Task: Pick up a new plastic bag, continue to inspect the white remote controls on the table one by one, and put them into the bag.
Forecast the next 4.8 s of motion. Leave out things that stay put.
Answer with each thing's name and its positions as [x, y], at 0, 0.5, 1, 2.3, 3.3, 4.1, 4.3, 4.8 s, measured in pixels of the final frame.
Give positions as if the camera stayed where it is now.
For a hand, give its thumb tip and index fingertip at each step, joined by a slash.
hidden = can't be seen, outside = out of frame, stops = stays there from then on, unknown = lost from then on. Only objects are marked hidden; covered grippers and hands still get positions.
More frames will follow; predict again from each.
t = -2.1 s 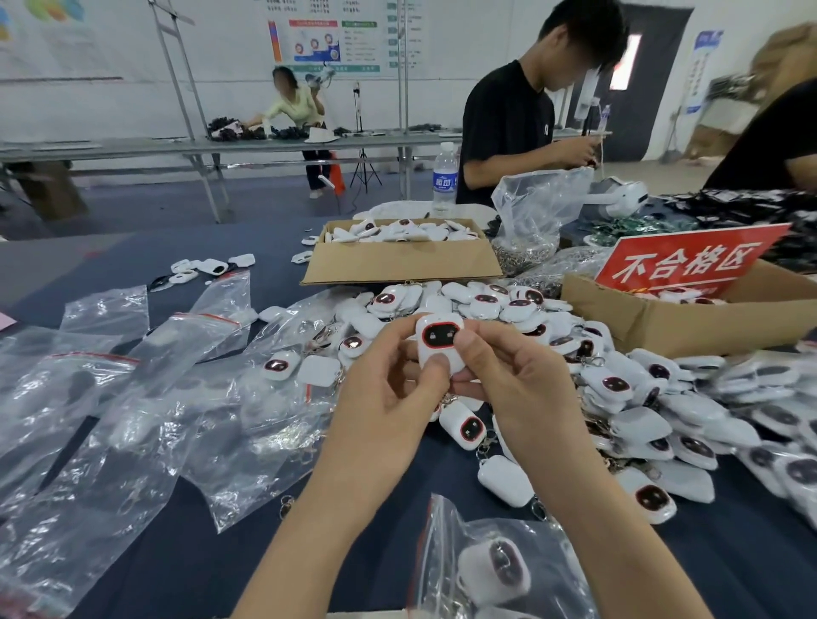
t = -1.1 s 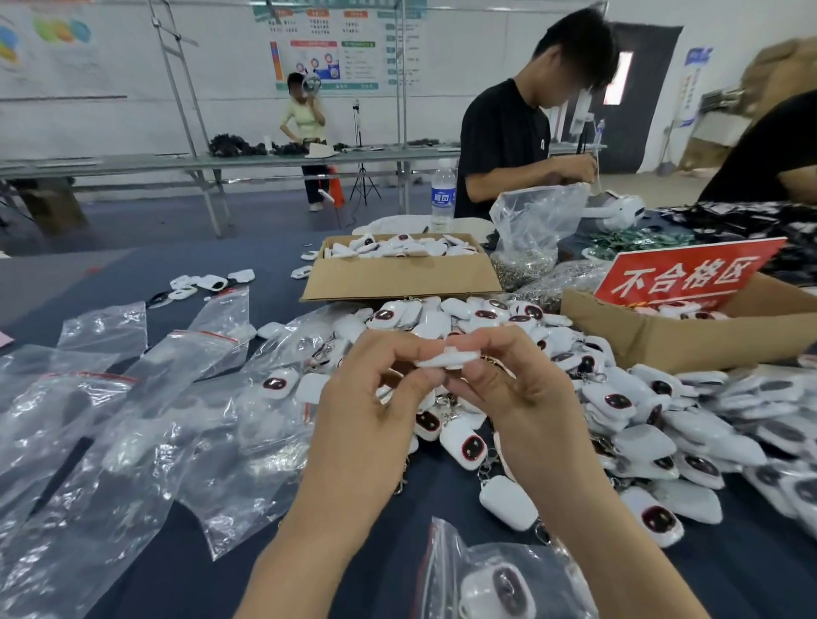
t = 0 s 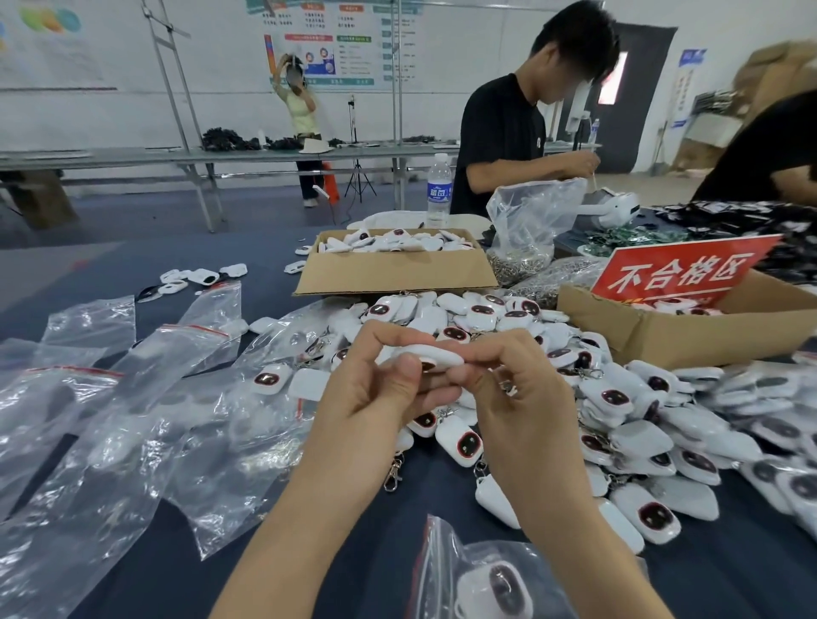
white keychain remote control: [423, 357] [431, 342] [452, 336] hidden hidden hidden hidden hidden
white keychain remote control: hidden hidden hidden [503, 420] [448, 370] [424, 386] [420, 391] [424, 384]
clear zip bag of remotes: [495, 585] [495, 585] [495, 585] outside outside stops
left hand: [414, 354]/[437, 353] [429, 343]/[440, 318] [440, 356]/[460, 341] [463, 585]/[480, 594] [427, 367]/[471, 388] [418, 381]/[432, 387] stops
right hand: [456, 367]/[440, 357] [454, 355]/[449, 353] [473, 346]/[458, 354] [497, 430]/[486, 399] [465, 363]/[447, 350] [432, 381]/[409, 370] [428, 383]/[403, 367] [431, 377]/[403, 361]

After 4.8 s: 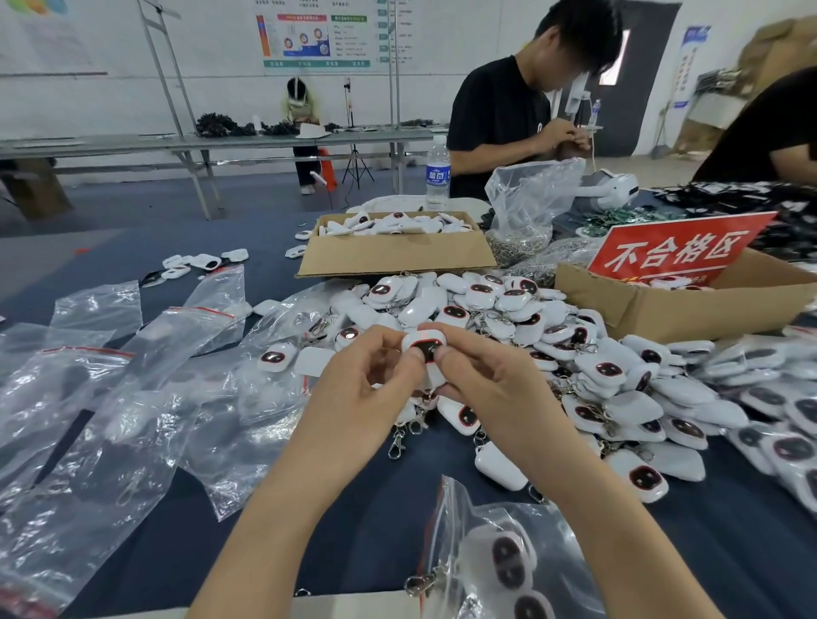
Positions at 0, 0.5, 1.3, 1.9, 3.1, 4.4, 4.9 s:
white keychain remote control: [425, 354] [421, 351] [423, 353] [424, 338] [424, 337] [427, 333] [426, 341]
left hand: [417, 350]/[428, 355] [414, 351]/[431, 347] [431, 364]/[435, 343] [417, 344]/[433, 333] [417, 346]/[428, 322] [420, 355]/[435, 316] [411, 348]/[424, 320]
right hand: [432, 347]/[406, 330] [429, 344]/[409, 326] [434, 348]/[416, 327] [439, 347]/[440, 328] [435, 336]/[423, 315] [437, 347]/[449, 332] [447, 337]/[469, 334]

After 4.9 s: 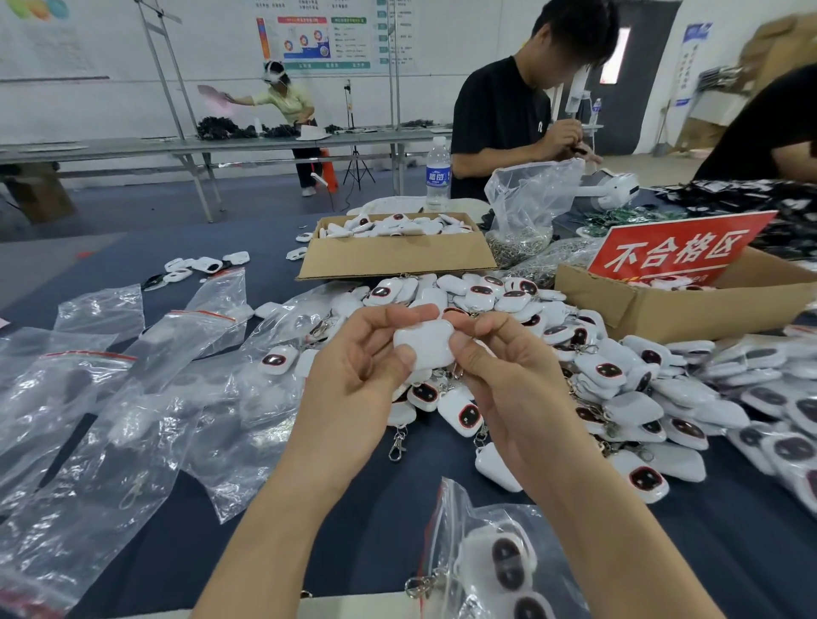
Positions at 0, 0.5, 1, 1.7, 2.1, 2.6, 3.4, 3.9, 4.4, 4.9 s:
white keychain remote control: [425, 345] [417, 351] [393, 504] [457, 465] [495, 489] hidden hidden hidden hidden hidden
white keychain remote control: hidden hidden [392, 385] [392, 385] [392, 385] [392, 387] [405, 386] [421, 360] [437, 367] [433, 355]
clear zip bag of remotes: [511, 564] [511, 564] [538, 602] [515, 534] [515, 530] [504, 526] stops
left hand: [410, 351]/[423, 324] [421, 331]/[421, 325] [397, 490]/[418, 464] [435, 451]/[451, 412] [466, 438]/[462, 379] [397, 398]/[394, 362] [406, 401]/[400, 385] [378, 354]/[403, 361] [433, 361]/[441, 357] [430, 354]/[436, 349]
right hand: [447, 340]/[468, 337] [423, 364]/[418, 351] [427, 499]/[423, 496] [442, 411]/[439, 424] [447, 411]/[443, 414] [472, 413]/[479, 373] [510, 400]/[479, 387] [439, 375]/[429, 368] [453, 357]/[429, 336] [446, 351]/[436, 326]

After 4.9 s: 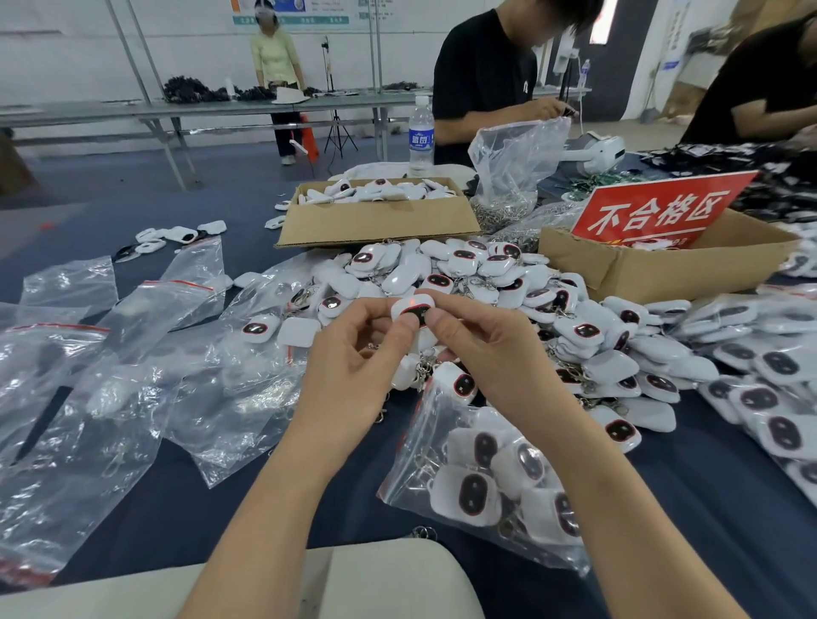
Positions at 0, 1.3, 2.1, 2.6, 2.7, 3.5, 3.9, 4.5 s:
left hand: [411, 314]/[417, 309] [419, 322]/[423, 288] [393, 319]/[405, 309] [413, 314]/[417, 291] [414, 317]/[418, 295] [401, 299]/[418, 287] [413, 322]/[437, 294] [422, 294]/[429, 290]
right hand: [428, 311]/[416, 285] [427, 305]/[412, 289] [419, 314]/[419, 307] [439, 311]/[426, 293] [441, 311]/[428, 295] [451, 312]/[429, 296] [436, 310]/[441, 302] [422, 309]/[415, 290]

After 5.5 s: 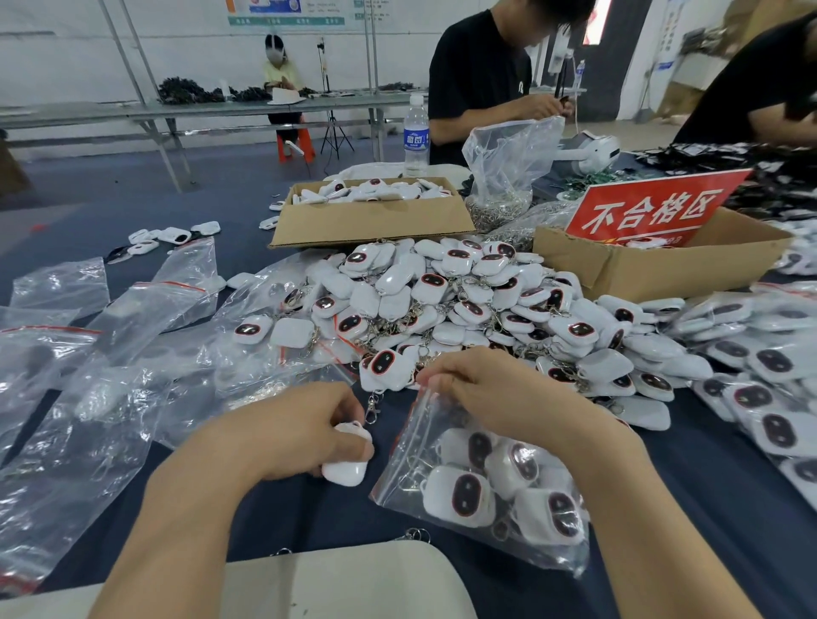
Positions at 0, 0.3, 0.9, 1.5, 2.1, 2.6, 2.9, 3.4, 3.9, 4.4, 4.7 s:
white keychain remote control: [347, 454] [389, 400] [392, 407] hidden hidden hidden hidden hidden hidden hidden hidden
white keychain remote control: [389, 369] [389, 369] [389, 369] [389, 369] [393, 368] [402, 348] [401, 322] [400, 325] [406, 317] [407, 306] [409, 309]
left hand: [375, 445]/[364, 427] [380, 412]/[396, 383] [379, 417]/[399, 395] [404, 415]/[435, 404] [370, 362]/[364, 349] [403, 355]/[400, 337] [387, 310]/[400, 300] [387, 314]/[405, 313] [394, 305]/[412, 300] [415, 323]/[421, 287] [416, 323]/[427, 287]
right hand: [430, 375]/[411, 383] [429, 375]/[414, 389] [427, 369]/[416, 384] [428, 366]/[414, 381] [457, 344]/[446, 342] [427, 338]/[416, 328] [424, 314]/[415, 307] [409, 313]/[406, 308] [415, 304]/[408, 302] [421, 298]/[413, 295] [420, 308]/[418, 299]

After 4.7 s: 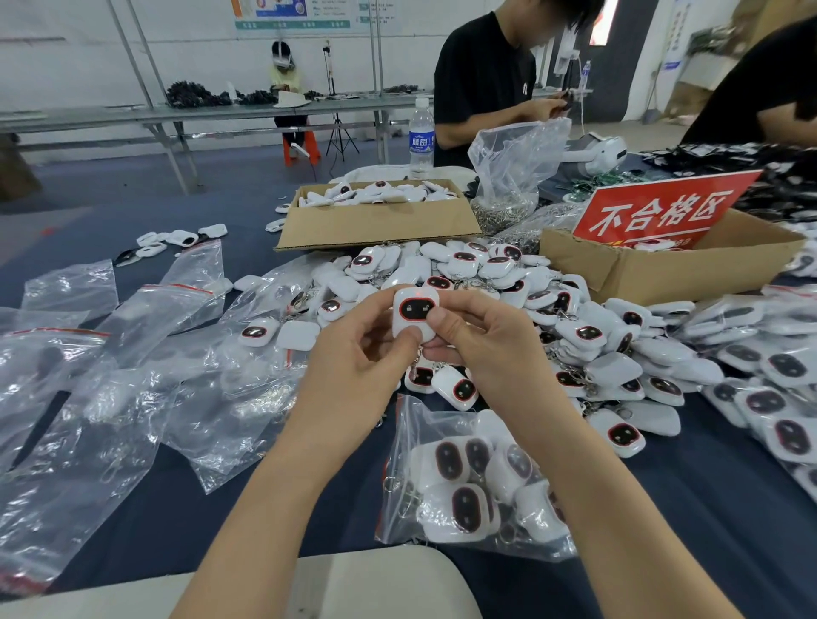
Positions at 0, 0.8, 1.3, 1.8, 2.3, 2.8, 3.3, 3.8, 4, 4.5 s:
white keychain remote control: [415, 313] [410, 314] [414, 301] [392, 331] [403, 451] [487, 448] hidden hidden hidden hidden
white keychain remote control: [387, 376] [387, 376] [387, 376] [387, 376] [387, 376] [387, 376] [406, 368] [422, 362] [421, 349] [421, 326]
clear zip bag of remotes: [477, 484] [477, 484] [477, 484] [477, 484] [482, 491] [494, 474] [482, 480] stops
left hand: [422, 326]/[433, 291] [393, 324]/[397, 315] [402, 311]/[406, 288] [369, 323]/[398, 315] [392, 435]/[390, 432] [434, 437]/[462, 385] [393, 361]/[400, 366] [422, 375]/[411, 361] [418, 346]/[421, 327] [412, 319]/[421, 306]
right hand: [426, 311]/[424, 302] [417, 315]/[417, 310] [429, 296]/[433, 293] [464, 288]/[445, 302] [400, 403]/[402, 417] [428, 369]/[431, 395] [393, 400]/[392, 419] [446, 346]/[433, 334] [434, 349]/[423, 324] [430, 322]/[425, 316]

